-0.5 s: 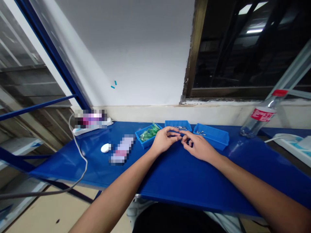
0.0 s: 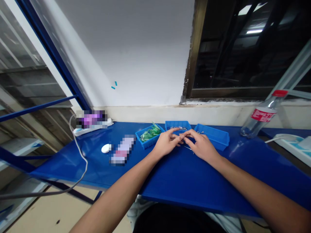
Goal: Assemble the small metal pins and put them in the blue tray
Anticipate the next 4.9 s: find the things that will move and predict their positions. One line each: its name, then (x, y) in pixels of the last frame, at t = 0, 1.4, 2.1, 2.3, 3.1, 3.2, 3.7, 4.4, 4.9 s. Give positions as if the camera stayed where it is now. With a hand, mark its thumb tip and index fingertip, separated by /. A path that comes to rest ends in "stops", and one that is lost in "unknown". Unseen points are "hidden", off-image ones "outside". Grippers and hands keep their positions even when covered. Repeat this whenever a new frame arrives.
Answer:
left hand: (184, 137)/(182, 130) (180, 134)/(179, 134) (179, 134)/(180, 134) (180, 137)/(179, 132) (180, 142)/(181, 134) (179, 140)/(180, 132) (184, 148)/(186, 144) (176, 144)/(182, 145) (181, 142)/(183, 137)
right hand: (186, 139)/(183, 137) (183, 138)/(181, 140) (185, 136)/(183, 137) (185, 136)/(183, 137) (186, 140)/(185, 142) (185, 140)/(184, 143) (187, 131)/(185, 135) (188, 144)/(185, 144) (187, 141)/(183, 140)

